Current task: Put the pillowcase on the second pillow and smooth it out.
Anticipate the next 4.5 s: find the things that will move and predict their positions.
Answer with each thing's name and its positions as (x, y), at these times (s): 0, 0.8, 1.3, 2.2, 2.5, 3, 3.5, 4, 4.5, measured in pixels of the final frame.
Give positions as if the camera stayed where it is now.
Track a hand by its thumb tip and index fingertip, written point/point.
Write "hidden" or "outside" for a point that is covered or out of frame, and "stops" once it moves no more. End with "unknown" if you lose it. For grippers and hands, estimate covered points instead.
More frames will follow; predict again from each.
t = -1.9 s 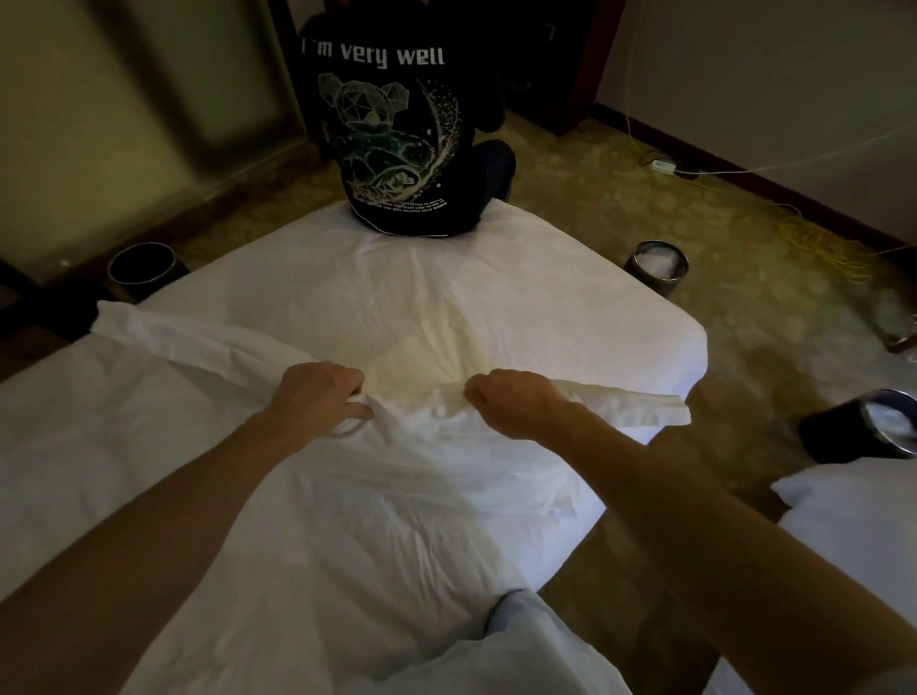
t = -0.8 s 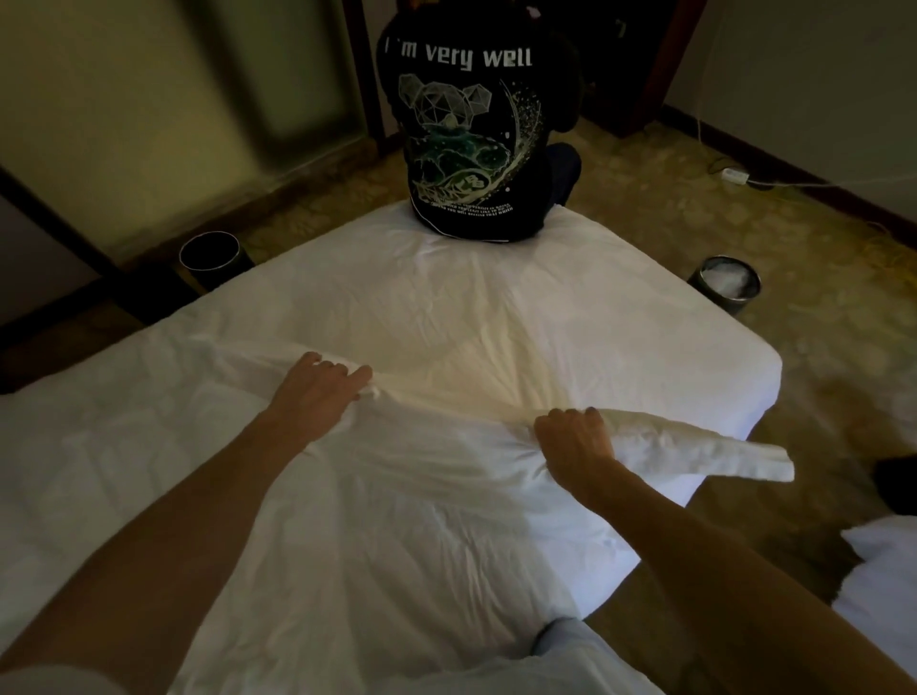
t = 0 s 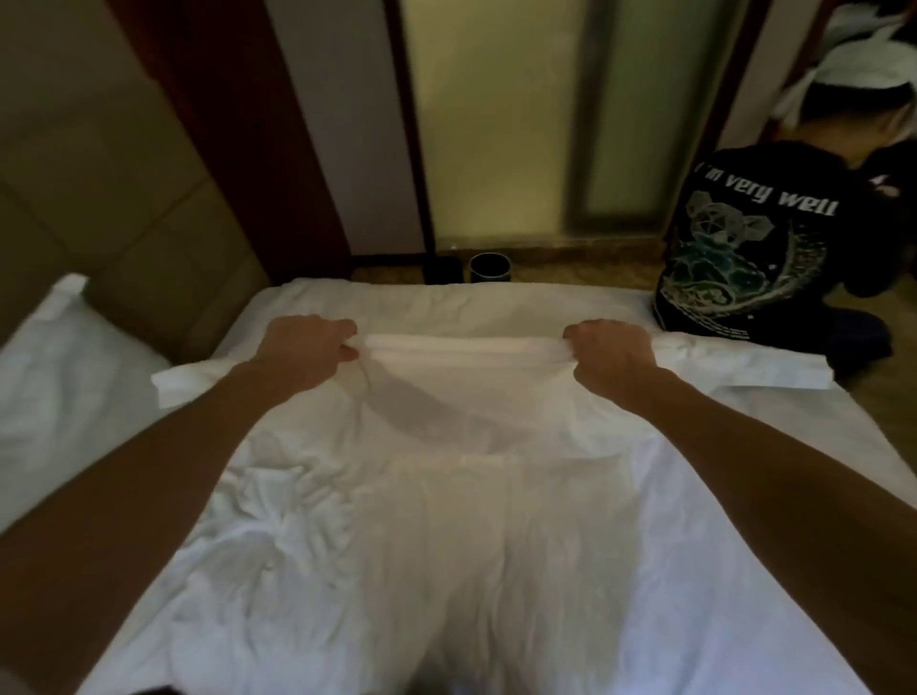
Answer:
white pillow in flanged pillowcase: (470, 408) (449, 534) (446, 513) (353, 355) (350, 355) (371, 309) (336, 275) (260, 252) (216, 220)
left hand: (356, 342)/(355, 331) (337, 513)/(323, 495) (320, 489)/(312, 474) (233, 351)/(230, 349) (239, 368)/(235, 366) (276, 296)/(267, 291) (232, 245)/(216, 238) (183, 235)/(176, 236) (130, 230)/(124, 233)
right hand: (586, 354)/(572, 344) (537, 459)/(531, 438) (551, 439)/(544, 426) (459, 296)/(446, 284) (424, 289)/(412, 281) (419, 258)/(417, 257) (396, 222)/(396, 222) (335, 192)/(337, 191) (275, 167)/(272, 168)

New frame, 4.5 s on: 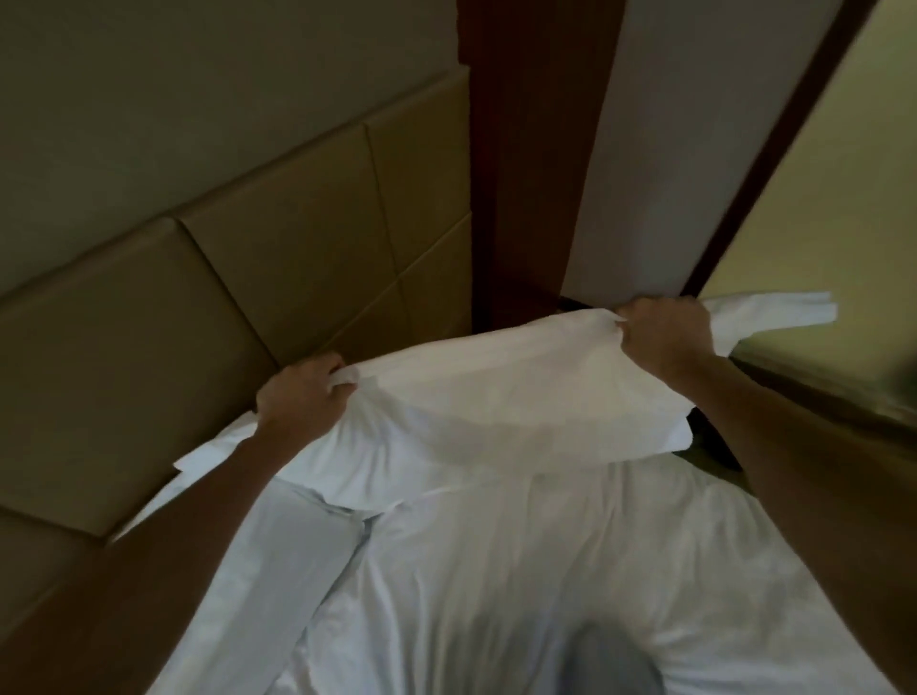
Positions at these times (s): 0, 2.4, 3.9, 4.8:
white pillow in flanged pillowcase: (494, 408) (395, 354) (384, 383) (376, 398)
left hand: (355, 385)/(345, 385) (316, 359)/(305, 331) (276, 447)/(258, 429) (346, 486)/(348, 491)
right hand: (637, 331)/(626, 327) (457, 284)/(452, 263) (348, 370)/(323, 343) (294, 402)/(285, 400)

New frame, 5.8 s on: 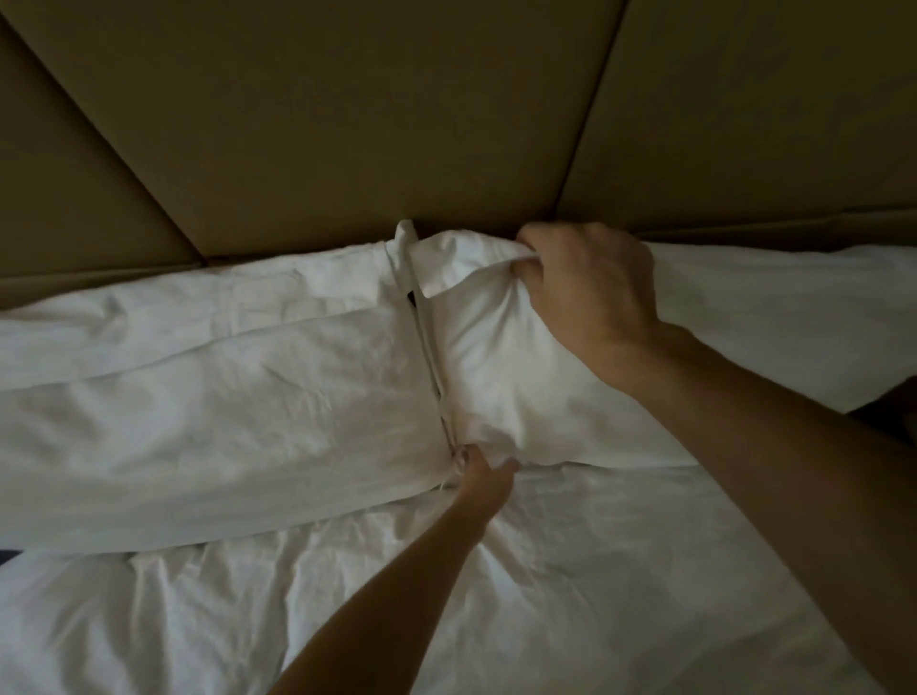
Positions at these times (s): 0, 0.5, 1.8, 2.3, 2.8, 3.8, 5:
white pillow in flanged pillowcase: (630, 365) (691, 354) (751, 376) (705, 377) (691, 383) (671, 371) (659, 380)
left hand: (517, 458)/(481, 448) (711, 469)/(715, 448) (874, 264)/(851, 243) (669, 330)/(693, 274) (552, 350)/(569, 272) (519, 299)/(506, 251) outside
right hand: (523, 249)/(532, 260) (773, 318)/(773, 270) outside outside (716, 379)/(734, 317) (630, 367)/(634, 308) outside

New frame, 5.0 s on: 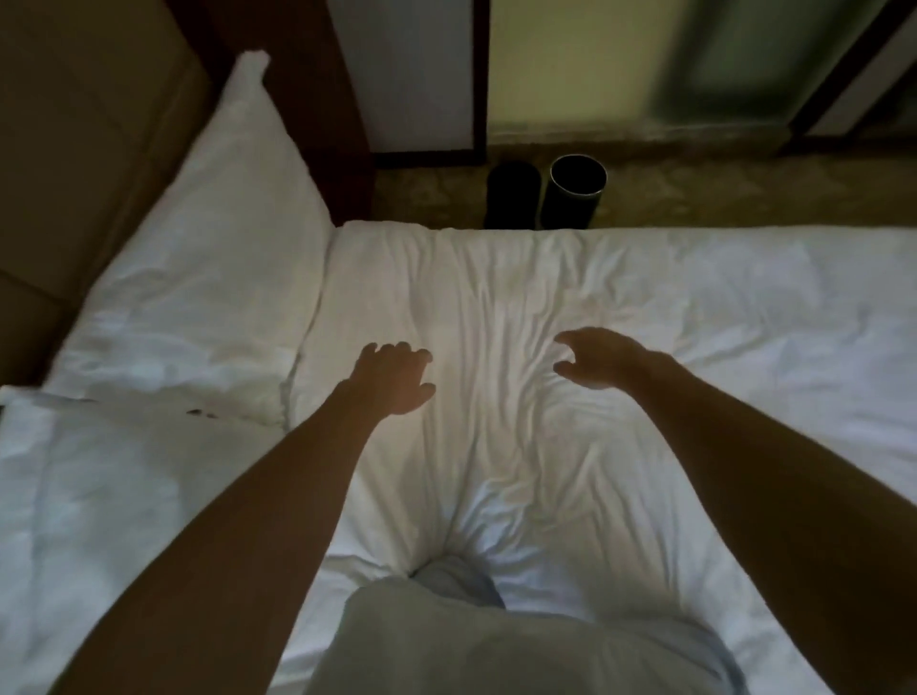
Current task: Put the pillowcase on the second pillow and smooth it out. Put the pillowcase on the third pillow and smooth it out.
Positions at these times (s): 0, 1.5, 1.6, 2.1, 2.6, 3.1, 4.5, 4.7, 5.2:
left hand: (434, 383)/(426, 355) outside outside outside outside unknown
right hand: (555, 362)/(558, 334) outside outside outside outside unknown

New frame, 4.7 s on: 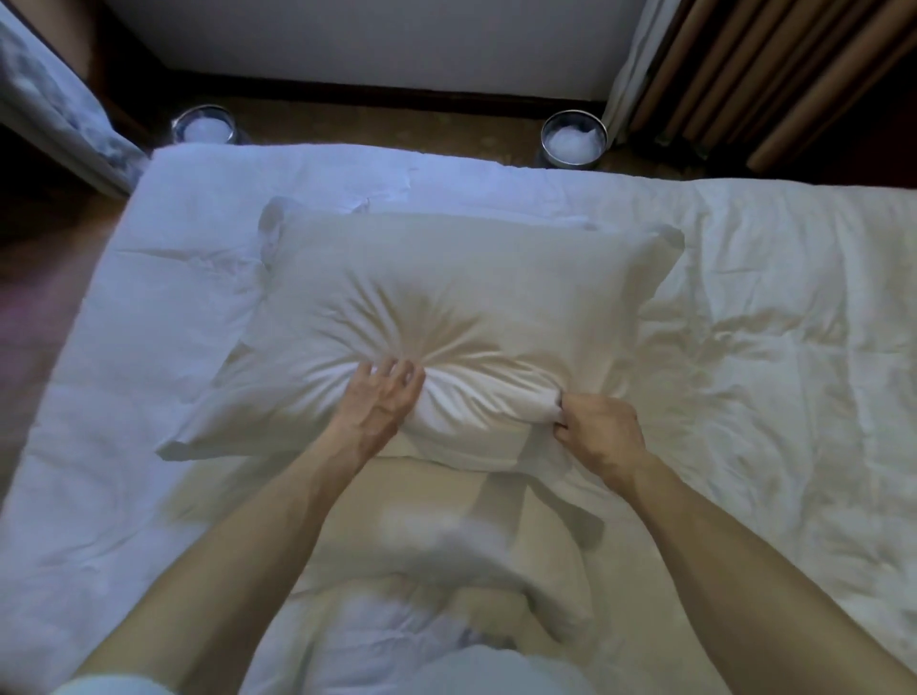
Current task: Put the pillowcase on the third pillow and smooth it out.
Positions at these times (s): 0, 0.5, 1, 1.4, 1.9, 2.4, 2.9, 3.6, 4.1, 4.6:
plump white pillow in pillowcase: (437, 337) (448, 357) (450, 456) (518, 508) outside outside outside outside outside outside
left hand: (379, 414)/(404, 372) (371, 440)/(330, 462) (376, 485)/(373, 480) (494, 451)/(464, 445) outside outside outside outside outside outside
right hand: (563, 419)/(571, 410) (558, 465)/(592, 477) (563, 643)/(602, 678) outside outside outside outside outside outside outside

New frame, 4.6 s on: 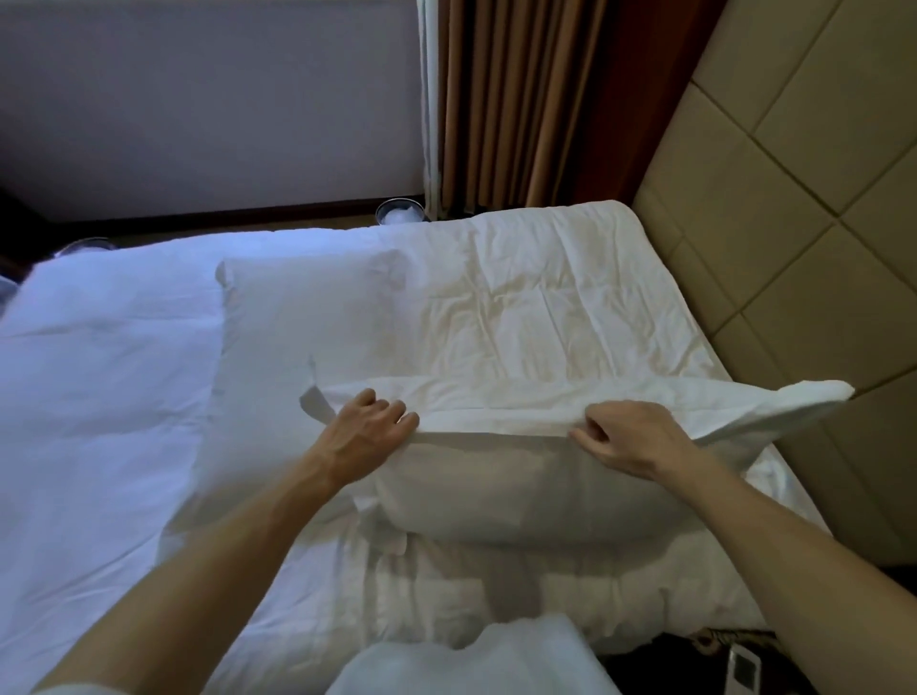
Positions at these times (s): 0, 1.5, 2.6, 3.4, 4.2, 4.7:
plump white pillow in pillowcase: (545, 461) (527, 459) (516, 467) (573, 473) (606, 474) (615, 467)
left hand: (381, 431)/(390, 429) (395, 423)/(368, 391) (259, 439)/(243, 462) (544, 458)/(537, 440) (779, 467)/(743, 418) (741, 466)/(729, 410)
right hand: (575, 429)/(604, 437) (463, 447)/(450, 409) (460, 456)/(455, 420) (595, 446)/(590, 432) (842, 479)/(868, 494) (777, 449)/(754, 413)

